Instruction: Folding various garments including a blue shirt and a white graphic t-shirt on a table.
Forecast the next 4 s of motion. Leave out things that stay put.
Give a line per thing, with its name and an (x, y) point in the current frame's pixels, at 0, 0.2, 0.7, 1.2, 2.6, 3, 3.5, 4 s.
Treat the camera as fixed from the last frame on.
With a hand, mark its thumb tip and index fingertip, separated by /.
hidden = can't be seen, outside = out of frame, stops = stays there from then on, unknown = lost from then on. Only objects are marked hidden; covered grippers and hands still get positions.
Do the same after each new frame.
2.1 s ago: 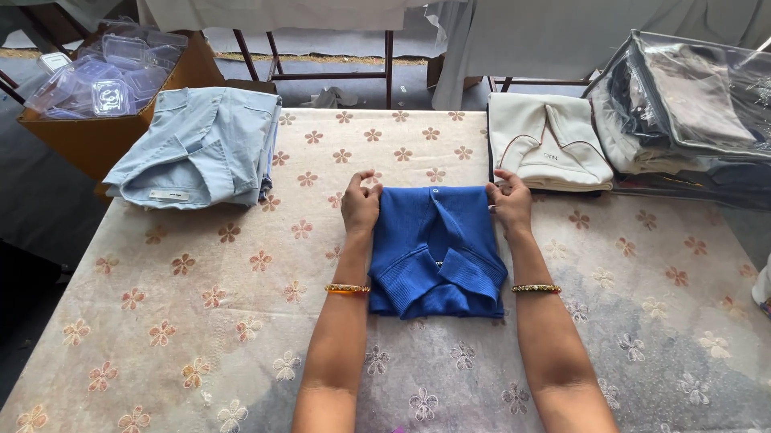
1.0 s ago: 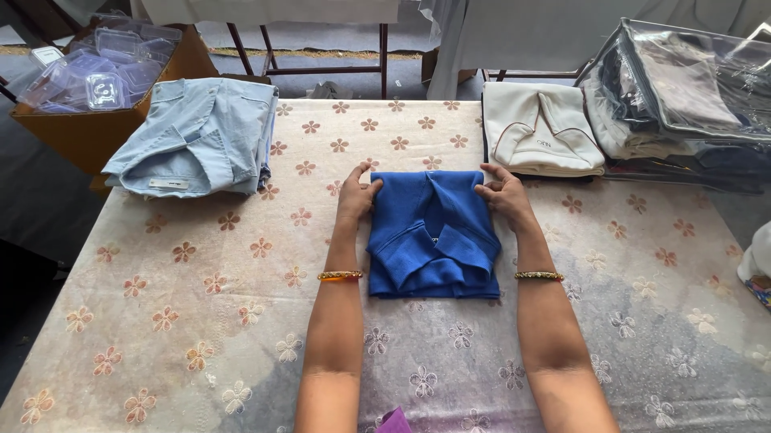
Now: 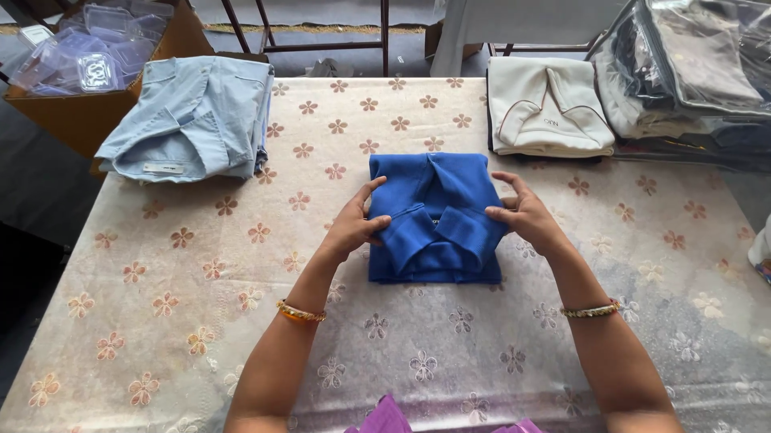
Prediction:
left hand: (391, 222)/(382, 179) (389, 230)/(388, 198) (368, 206)/(375, 192) (383, 158)/(375, 148) (377, 191)/(366, 158) (379, 197)/(366, 164) (374, 210)/(368, 180) (434, 193)/(427, 161)
right hand: (486, 214)/(491, 176) (485, 221)/(488, 191) (503, 214)/(500, 200) (483, 155)/(484, 152) (487, 193)/(492, 166) (486, 208)/(495, 170) (490, 226)/(491, 190) (433, 198)/(446, 158)

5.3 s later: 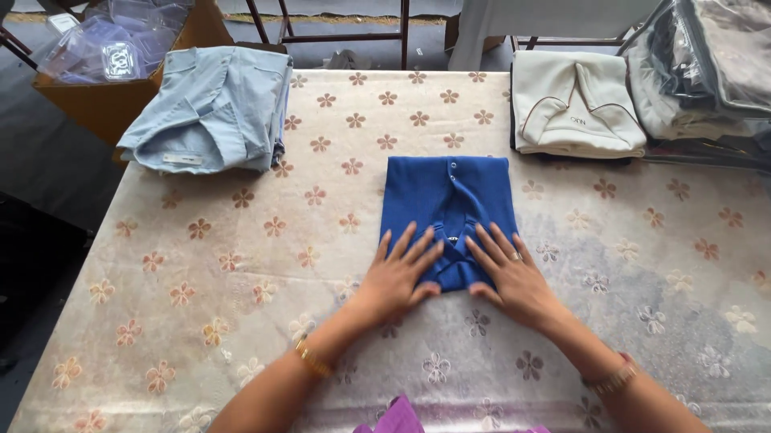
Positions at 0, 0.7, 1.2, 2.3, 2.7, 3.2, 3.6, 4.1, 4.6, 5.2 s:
royal blue collared shirt: (449, 223) (447, 214) (446, 198) (444, 200) (444, 199) (445, 198) (445, 200) (444, 199) (448, 201) (448, 205)
left hand: (440, 291)/(440, 244) (407, 172)/(397, 148) (386, 155)/(389, 151) (390, 145)/(386, 143) (388, 140)/(385, 141) (387, 141)/(381, 141) (391, 170)/(385, 172) (381, 174)/(379, 174) (389, 191)/(387, 187) (375, 206)/(383, 210)
right hand: (467, 290)/(469, 238) (478, 173)/(485, 150) (505, 152)/(504, 138) (496, 152)/(499, 147) (498, 149)/(500, 145) (496, 149)/(501, 147) (498, 175)/(504, 173) (501, 184)/(497, 177) (503, 190)/(502, 183) (518, 213)/(510, 210)

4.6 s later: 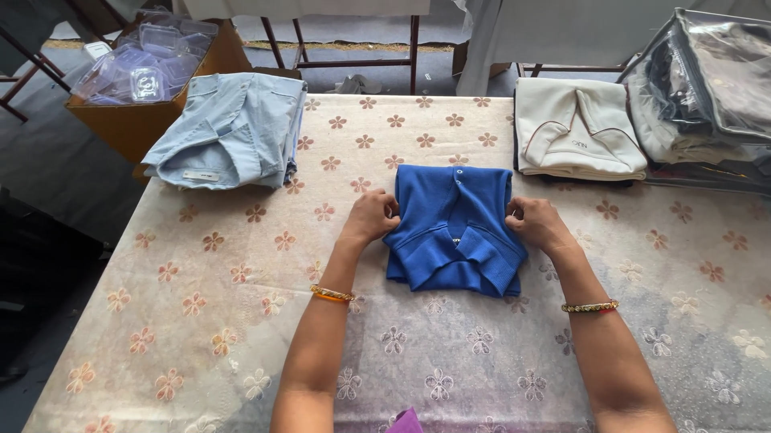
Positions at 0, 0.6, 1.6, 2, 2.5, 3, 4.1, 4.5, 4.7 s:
left hand: (397, 218)/(394, 214) (383, 232)/(390, 236) (430, 211)/(439, 194) (410, 178)/(404, 165) (417, 178)/(393, 150) (410, 179)/(396, 152) (457, 247)/(452, 203) (451, 265)/(447, 223) (461, 207)/(462, 182)
right hand: (509, 218)/(507, 211) (523, 241)/(516, 238) (480, 248)/(482, 204) (500, 180)/(510, 174) (498, 178)/(512, 161) (501, 183)/(511, 162) (478, 237)/(472, 223) (476, 244)/(473, 243) (470, 209)/(468, 191)

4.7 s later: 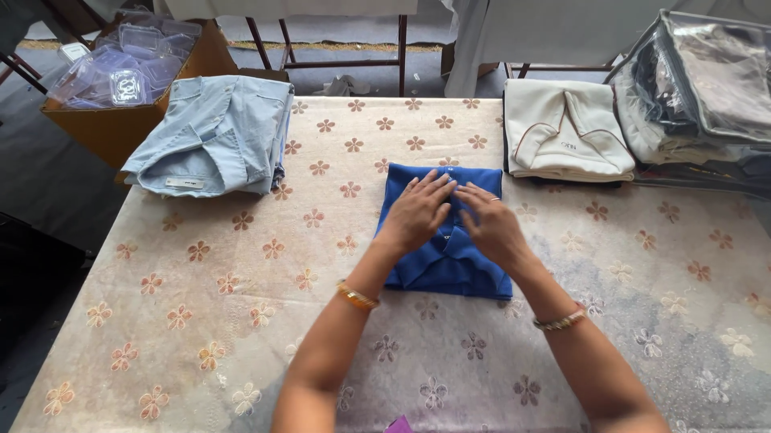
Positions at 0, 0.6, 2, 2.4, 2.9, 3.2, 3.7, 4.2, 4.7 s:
left hand: (451, 212)/(452, 186) (450, 211)/(446, 179) (412, 284)/(413, 274) (404, 256)/(404, 255) (391, 287)/(403, 243) (379, 254)/(385, 226) (402, 229)/(383, 206) (387, 228)/(369, 195) (393, 203)/(403, 169)
right hand: (460, 214)/(457, 195) (460, 211)/(471, 178) (442, 308)/(435, 304) (418, 292)/(414, 279) (433, 287)/(432, 283) (432, 285)/(425, 258) (438, 261)/(431, 250) (433, 286)/(426, 271) (454, 291)/(447, 273)

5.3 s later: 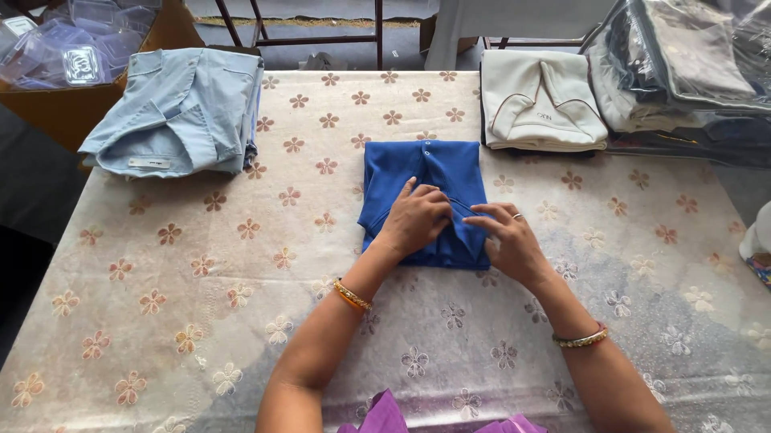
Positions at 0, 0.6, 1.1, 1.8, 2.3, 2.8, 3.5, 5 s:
left hand: (443, 222)/(449, 216) (468, 269)/(474, 264) (464, 252)/(454, 216) (436, 264)/(437, 250) (435, 242)/(436, 222) (469, 290)/(481, 246) (371, 195)/(362, 170) (381, 260)/(383, 235)
right hand: (489, 237)/(466, 222) (468, 200)/(464, 190) (469, 202)/(463, 190) (486, 233)/(468, 231) (496, 182)/(488, 177) (472, 155)/(479, 140) (437, 198)/(440, 165) (478, 246)/(480, 214)

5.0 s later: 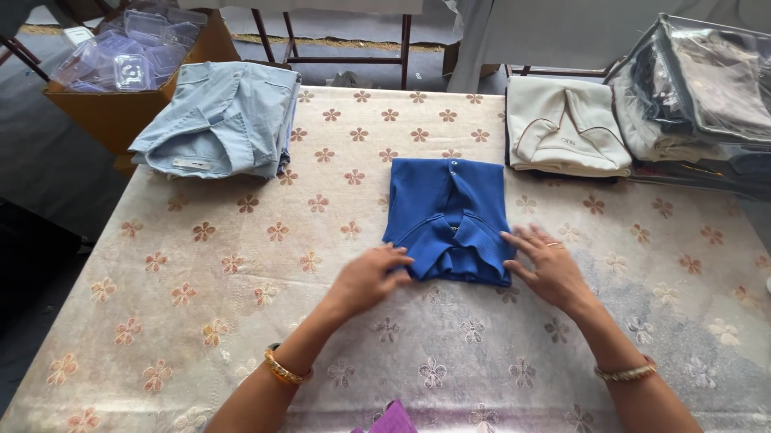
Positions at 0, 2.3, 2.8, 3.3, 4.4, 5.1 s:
left hand: (405, 267)/(408, 243) (431, 245)/(432, 211) (428, 246)/(431, 214) (429, 251)/(432, 218) (433, 239)/(437, 205) (442, 242)/(446, 232)

